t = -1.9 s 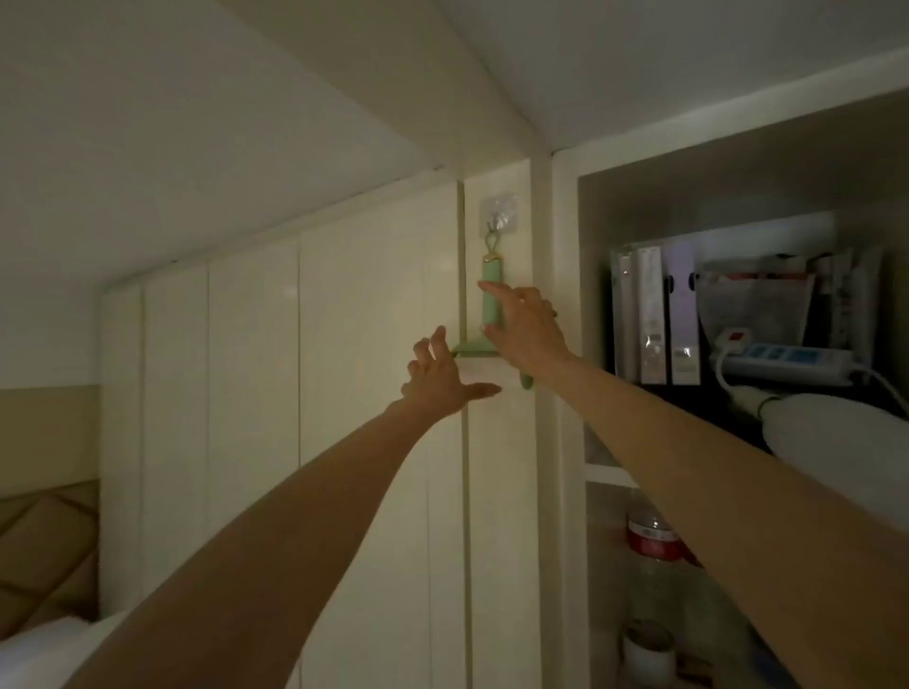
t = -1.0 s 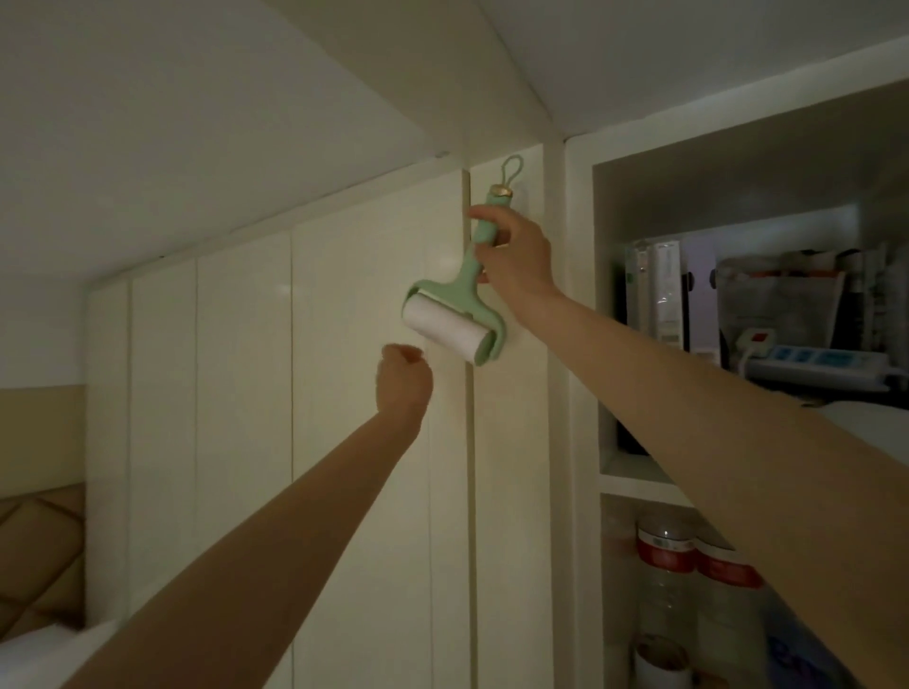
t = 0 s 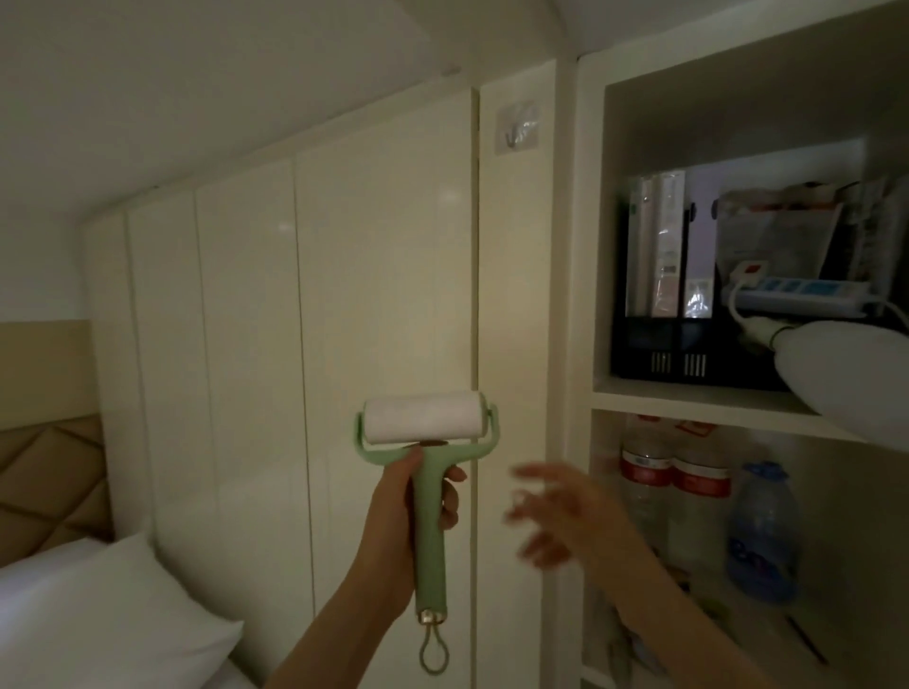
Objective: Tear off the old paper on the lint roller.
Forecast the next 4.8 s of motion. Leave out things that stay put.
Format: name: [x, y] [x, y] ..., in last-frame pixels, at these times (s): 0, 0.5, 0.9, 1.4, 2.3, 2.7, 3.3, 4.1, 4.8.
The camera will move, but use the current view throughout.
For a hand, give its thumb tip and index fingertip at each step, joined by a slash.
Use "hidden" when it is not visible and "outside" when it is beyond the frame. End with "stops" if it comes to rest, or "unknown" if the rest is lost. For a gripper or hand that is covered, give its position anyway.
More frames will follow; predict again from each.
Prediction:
green lint roller: [429, 455] [458, 490] [460, 496] [458, 514] [444, 534] [443, 531] [448, 540] [453, 549] [453, 537]
left hand: [426, 450]/[460, 454] [453, 466]/[480, 483] [445, 474]/[481, 491] [445, 495]/[482, 508] [440, 525]/[470, 525] [434, 513]/[475, 541] [442, 522]/[474, 563] [451, 533]/[477, 571] [458, 533]/[453, 503]
right hand: [507, 500]/[501, 471] [520, 435]/[506, 429] [513, 463]/[508, 417] [548, 451]/[503, 466] [518, 483]/[502, 463] [519, 499]/[497, 443] [529, 503]/[504, 468] [531, 521]/[508, 474] [541, 501]/[519, 473]

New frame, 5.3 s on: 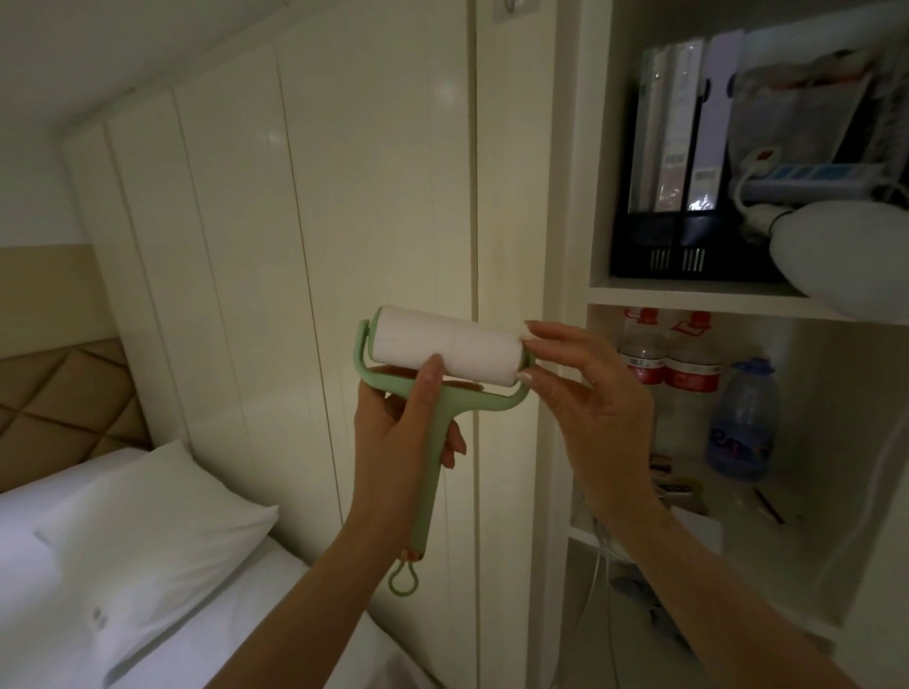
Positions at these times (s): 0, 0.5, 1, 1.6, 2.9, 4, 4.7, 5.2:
left hand: [440, 370]/[437, 358] [451, 369]/[430, 355] [441, 366]/[417, 357] [450, 372]/[423, 358] [426, 361]/[431, 361] [430, 361]/[413, 351] [449, 369]/[431, 360] [452, 372]/[417, 347]
right hand: [524, 374]/[531, 338] [529, 354]/[532, 348] [538, 353]/[537, 355] [526, 355]/[528, 345] [518, 357]/[523, 346] [519, 358]/[532, 325] [530, 354]/[536, 350] [537, 343]/[540, 345]

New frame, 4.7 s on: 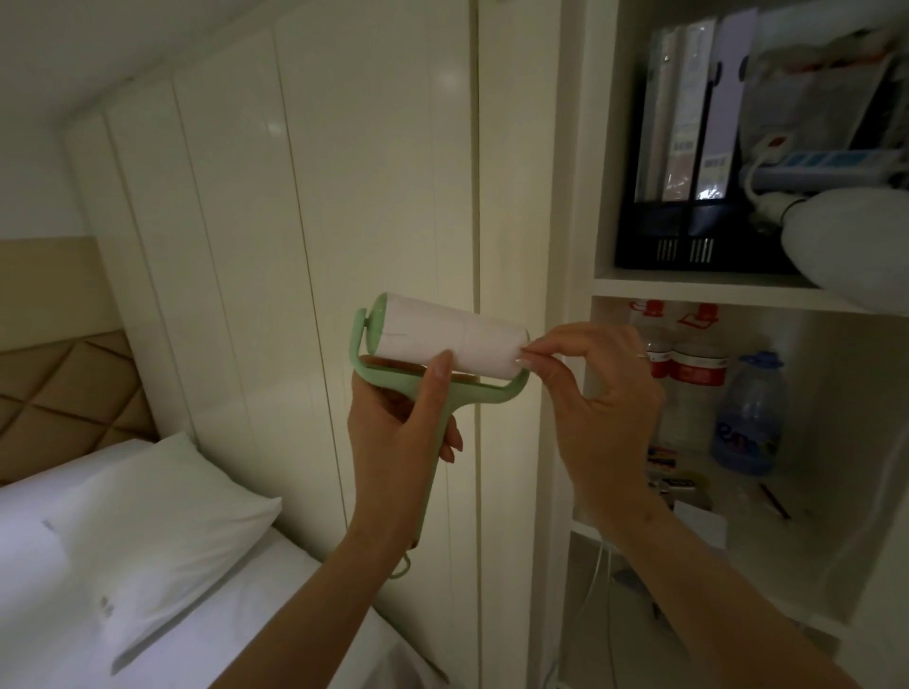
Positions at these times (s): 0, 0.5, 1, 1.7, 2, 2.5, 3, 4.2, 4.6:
green lint roller: [440, 385] [439, 381] [443, 383] [438, 389] [438, 391] [438, 393] [439, 387] [443, 412] [444, 415]
used white lint roller sheet: hidden hidden hidden hidden hidden hidden [531, 344] [509, 360] [517, 359]
left hand: [447, 362]/[429, 352] [450, 365]/[415, 339] [459, 357]/[414, 340] [429, 364]/[441, 370] [431, 366]/[440, 367] [448, 370]/[427, 355] [450, 372]/[424, 350] [444, 384]/[437, 385] [444, 389]/[437, 395]
right hand: [531, 347]/[537, 342] [538, 335]/[541, 337] [546, 327]/[551, 334] [513, 367]/[526, 335] [512, 368]/[527, 345] [533, 349]/[533, 346] [553, 334]/[542, 342] [529, 357]/[525, 348] [518, 354]/[504, 355]

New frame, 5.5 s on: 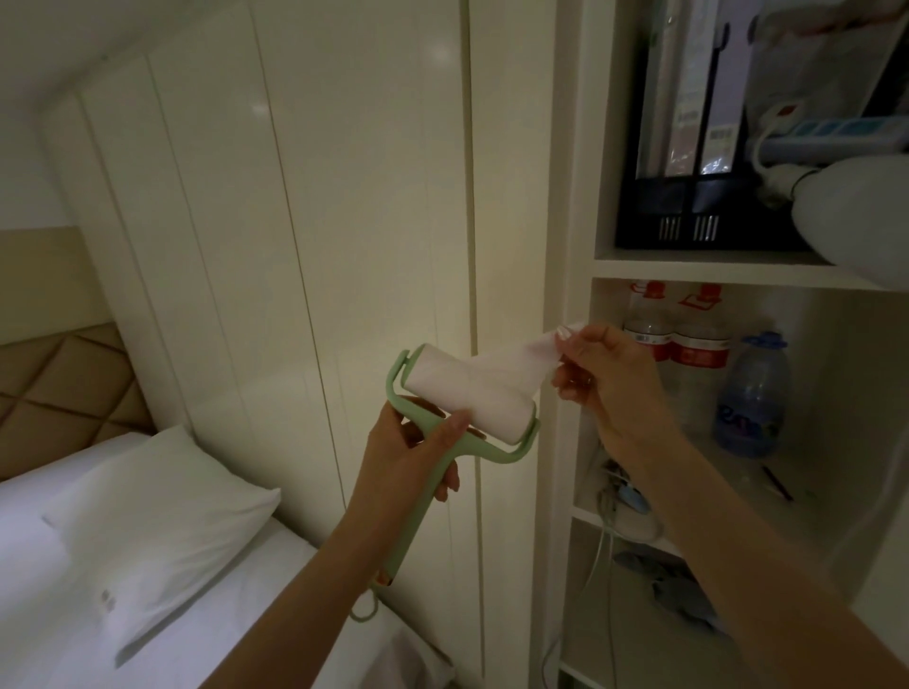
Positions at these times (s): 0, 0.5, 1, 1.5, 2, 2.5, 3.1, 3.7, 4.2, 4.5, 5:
green lint roller: [454, 432] [456, 438] [461, 443] [450, 446] [459, 453] [461, 455] [461, 451] [453, 455] [468, 479] [474, 469] [475, 479]
used white lint roller sheet: [525, 359] [511, 392] [514, 387] [508, 401] [511, 384] [509, 394] [507, 382] [490, 395] [491, 408] [504, 382] [524, 369]
left hand: [466, 417]/[450, 415] [475, 424]/[453, 417] [479, 424]/[456, 421] [465, 427]/[450, 428] [475, 432]/[458, 430] [482, 435]/[457, 433] [482, 428]/[464, 430] [473, 428]/[456, 434] [489, 459]/[469, 453] [489, 448]/[473, 445] [494, 457]/[476, 450]
right hand: [558, 335]/[559, 340] [517, 398]/[495, 368] [513, 381]/[534, 383] [524, 404]/[499, 377] [504, 387]/[523, 379] [510, 394]/[497, 387] [507, 390]/[521, 379] [505, 399]/[502, 394] [493, 432]/[497, 422] [508, 404]/[521, 393] [525, 377]/[516, 354]

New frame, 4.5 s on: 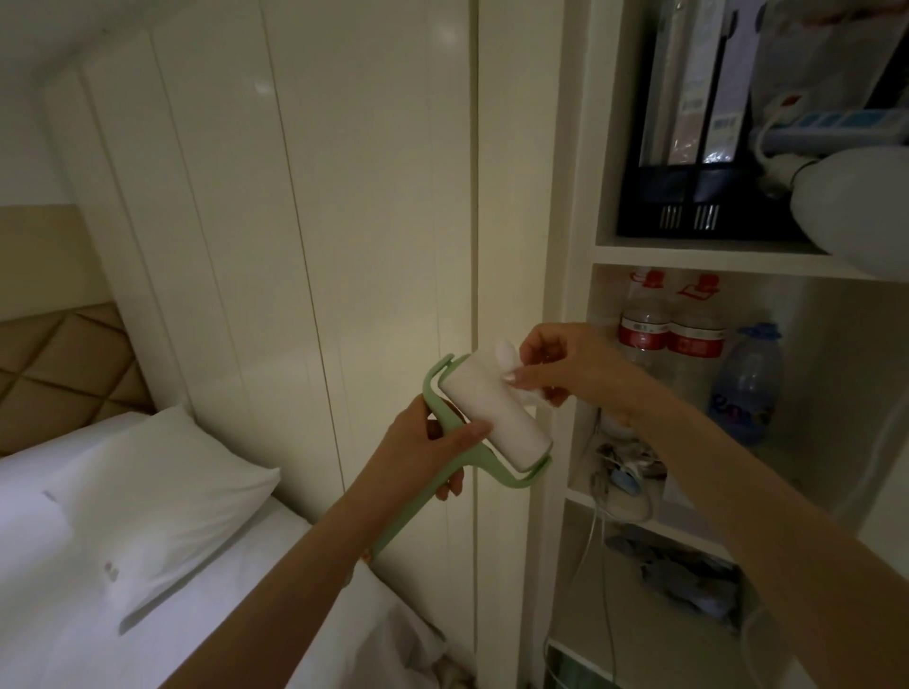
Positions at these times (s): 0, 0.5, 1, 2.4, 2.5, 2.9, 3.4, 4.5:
green lint roller: [473, 442] [474, 452] [476, 454] [472, 442] [467, 440] [463, 444] [454, 441] [448, 437]
used white lint roller sheet: [504, 359] [524, 347] [521, 337] [556, 349] [565, 345] [561, 357] [559, 384] hidden
left hand: [489, 422]/[472, 420] [493, 430]/[475, 424] [495, 435]/[477, 425] [482, 431]/[473, 414] [480, 422]/[471, 415] [469, 407]/[468, 414] [451, 402]/[454, 412] [452, 397]/[447, 404]
right hand: [508, 381]/[520, 371] [525, 355]/[517, 332] [527, 340]/[501, 330] [517, 377]/[510, 342] [522, 356]/[512, 336] [535, 353]/[506, 351] [524, 396]/[503, 374] [520, 374]/[508, 380]

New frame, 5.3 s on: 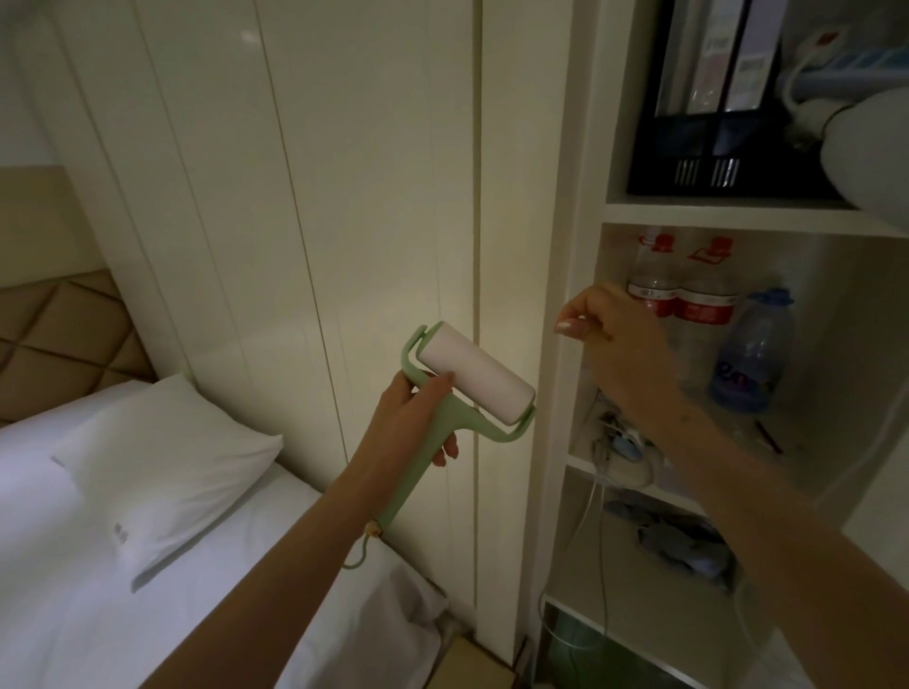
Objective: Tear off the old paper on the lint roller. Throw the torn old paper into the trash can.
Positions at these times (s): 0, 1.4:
green lint roller: [453, 409] [550, 662]
left hand: [450, 373]/[450, 382] [553, 679]/[555, 652]
right hand: [566, 315]/[563, 332] outside

